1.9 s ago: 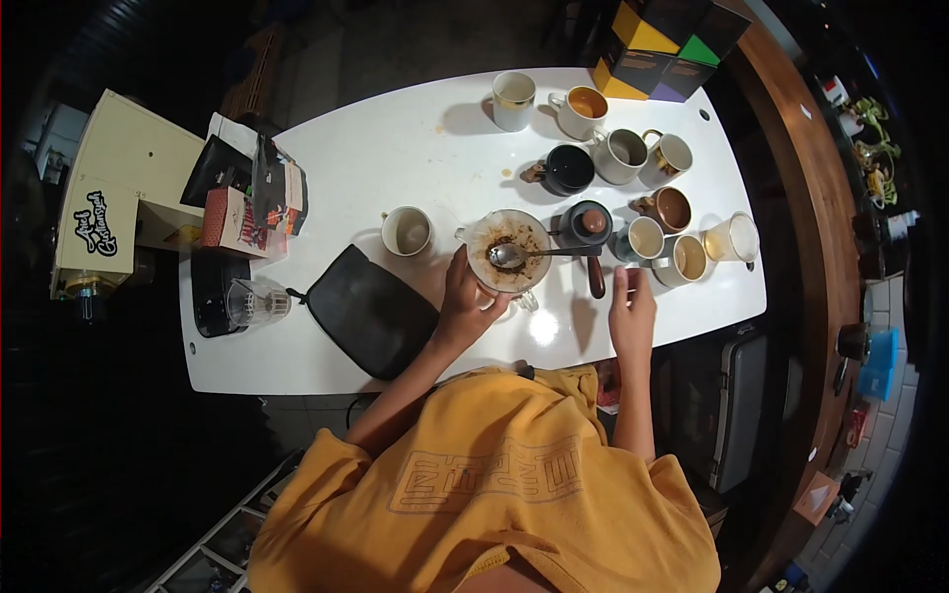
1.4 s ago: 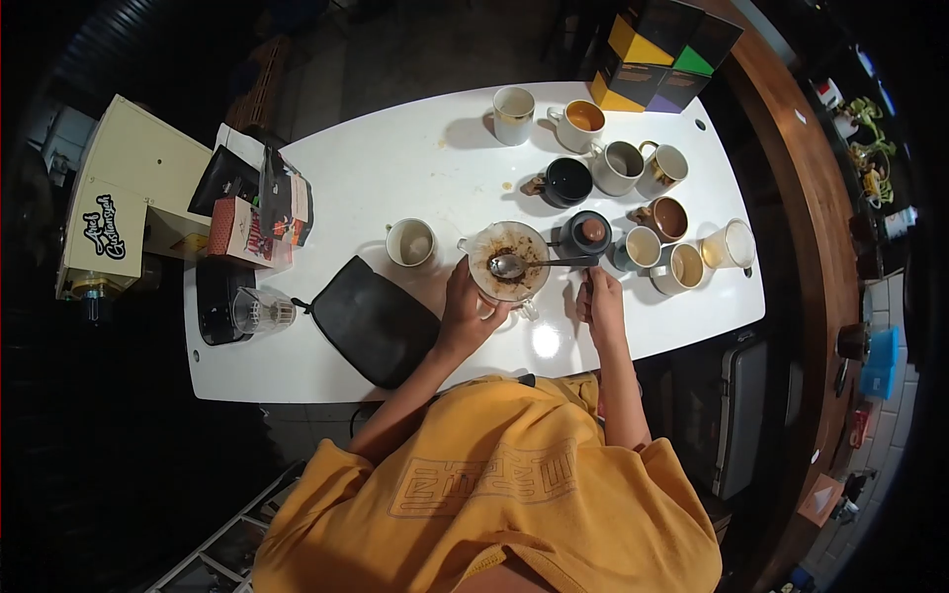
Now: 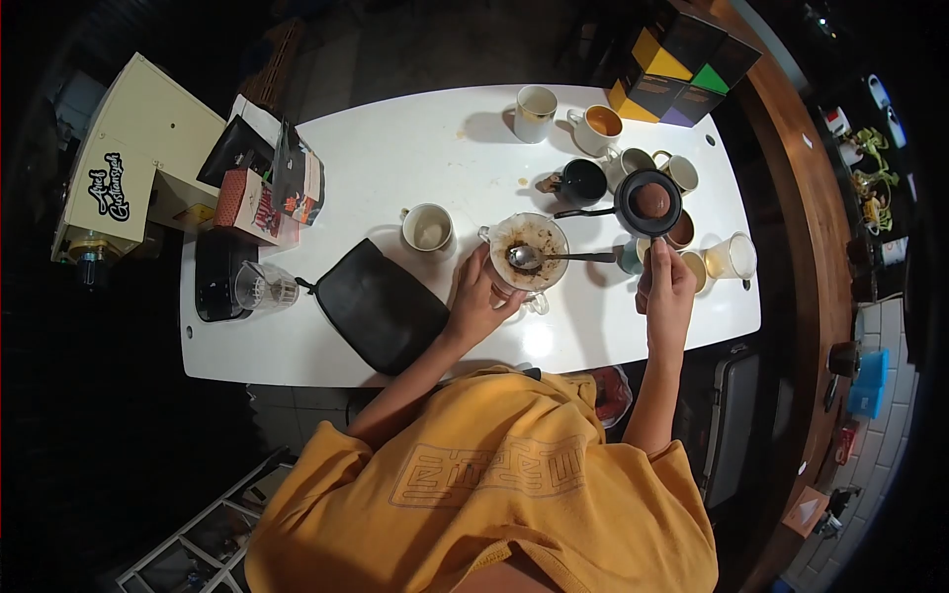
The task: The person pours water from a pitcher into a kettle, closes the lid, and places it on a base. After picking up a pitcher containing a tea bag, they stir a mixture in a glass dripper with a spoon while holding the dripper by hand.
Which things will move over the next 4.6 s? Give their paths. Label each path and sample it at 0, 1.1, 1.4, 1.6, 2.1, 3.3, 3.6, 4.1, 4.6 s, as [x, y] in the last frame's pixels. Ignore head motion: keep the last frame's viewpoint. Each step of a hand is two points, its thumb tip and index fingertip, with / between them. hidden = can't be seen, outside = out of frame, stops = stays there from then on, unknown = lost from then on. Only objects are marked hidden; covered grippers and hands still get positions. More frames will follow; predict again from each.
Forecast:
black gooseneck kettle with wooden handle: [648, 205] [653, 216] [667, 223] [670, 225] [671, 234] [630, 212] [626, 216] [616, 221] [603, 231]
right hand: [661, 240]/[647, 272] [668, 257]/[653, 285] [682, 262]/[665, 290] [685, 265]/[670, 291] [687, 273]/[671, 300] [654, 240]/[643, 271] [651, 242]/[638, 267] [631, 246]/[618, 265] [611, 257]/[600, 275]

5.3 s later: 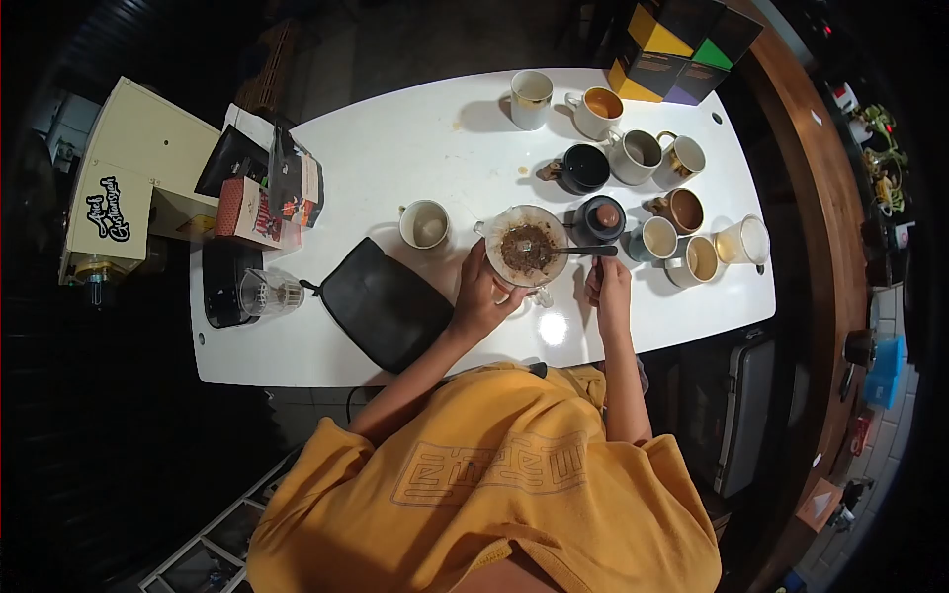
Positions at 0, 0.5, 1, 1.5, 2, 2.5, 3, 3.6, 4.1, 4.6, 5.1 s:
metal spoon: [568, 251] [568, 251] [568, 245] [558, 255] [558, 256] [558, 259] [563, 253] [552, 270] [558, 253] [558, 263] [551, 272]
right hand: [606, 252]/[595, 265] [619, 253]/[608, 278] [597, 238]/[590, 254] [565, 269]/[568, 260] [564, 264]/[568, 259] [570, 264]/[573, 263] [594, 248]/[582, 258] [568, 287]/[568, 280] [575, 282]/[574, 272] [575, 265]/[578, 269] [576, 281]/[574, 276]

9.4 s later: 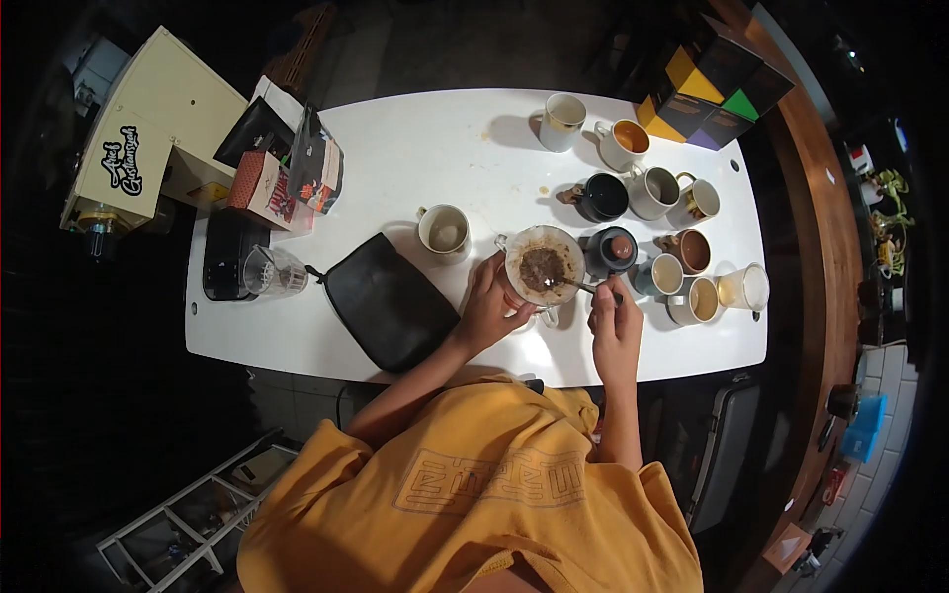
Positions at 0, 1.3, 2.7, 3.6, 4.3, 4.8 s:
right hand: [600, 288]/[593, 298] [584, 296]/[589, 301] [574, 359]/[581, 356] [592, 345]/[594, 358] [608, 289]/[596, 288] [607, 283]/[595, 295]

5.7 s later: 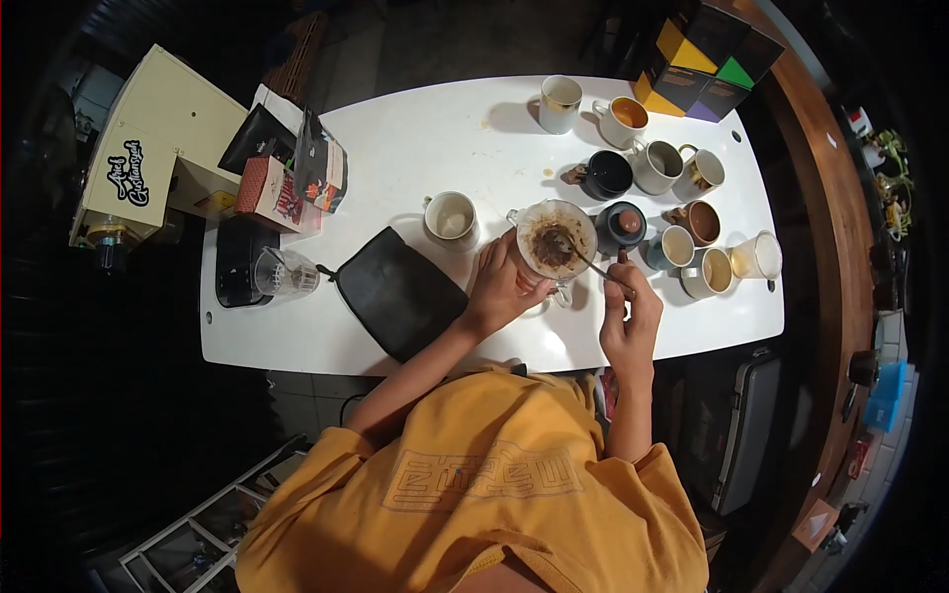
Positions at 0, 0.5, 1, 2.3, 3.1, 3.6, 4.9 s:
metal spoon: [589, 264] [592, 258] [580, 263] [580, 262] [577, 272] [573, 269] [568, 271]
right hand: [608, 279]/[610, 274] [607, 275]/[607, 269] [595, 275]/[596, 274] [590, 281]/[592, 276] [588, 290]/[589, 287] [593, 286]/[594, 284] [583, 297]/[586, 291]

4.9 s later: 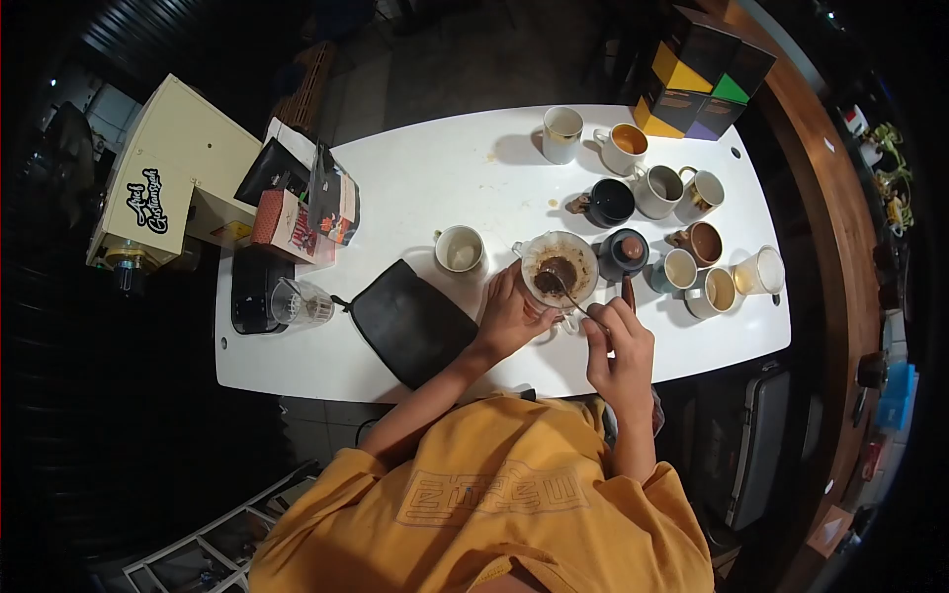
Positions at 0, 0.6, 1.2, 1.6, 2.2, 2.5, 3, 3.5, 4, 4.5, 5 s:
metal spoon: [572, 299] [586, 294] [585, 292] [591, 291] [596, 283] stops
left hand: [551, 317]/[532, 262] [551, 315]/[534, 263] [554, 315]/[525, 260] [525, 330]/[502, 305] [543, 409]/[524, 413] [527, 464]/[501, 456] [634, 510]/[606, 507] [603, 480]/[586, 489] outside outside [724, 574]/[728, 536]
right hand: [586, 324]/[588, 318] [599, 313]/[600, 310] [598, 304]/[606, 306] [631, 299]/[636, 315] [577, 441]/[583, 445] [556, 494]/[554, 500] [670, 546]/[663, 549] [645, 519]/[640, 519] [475, 425]/[475, 430] [547, 374]/[547, 383] [586, 352]/[598, 352]

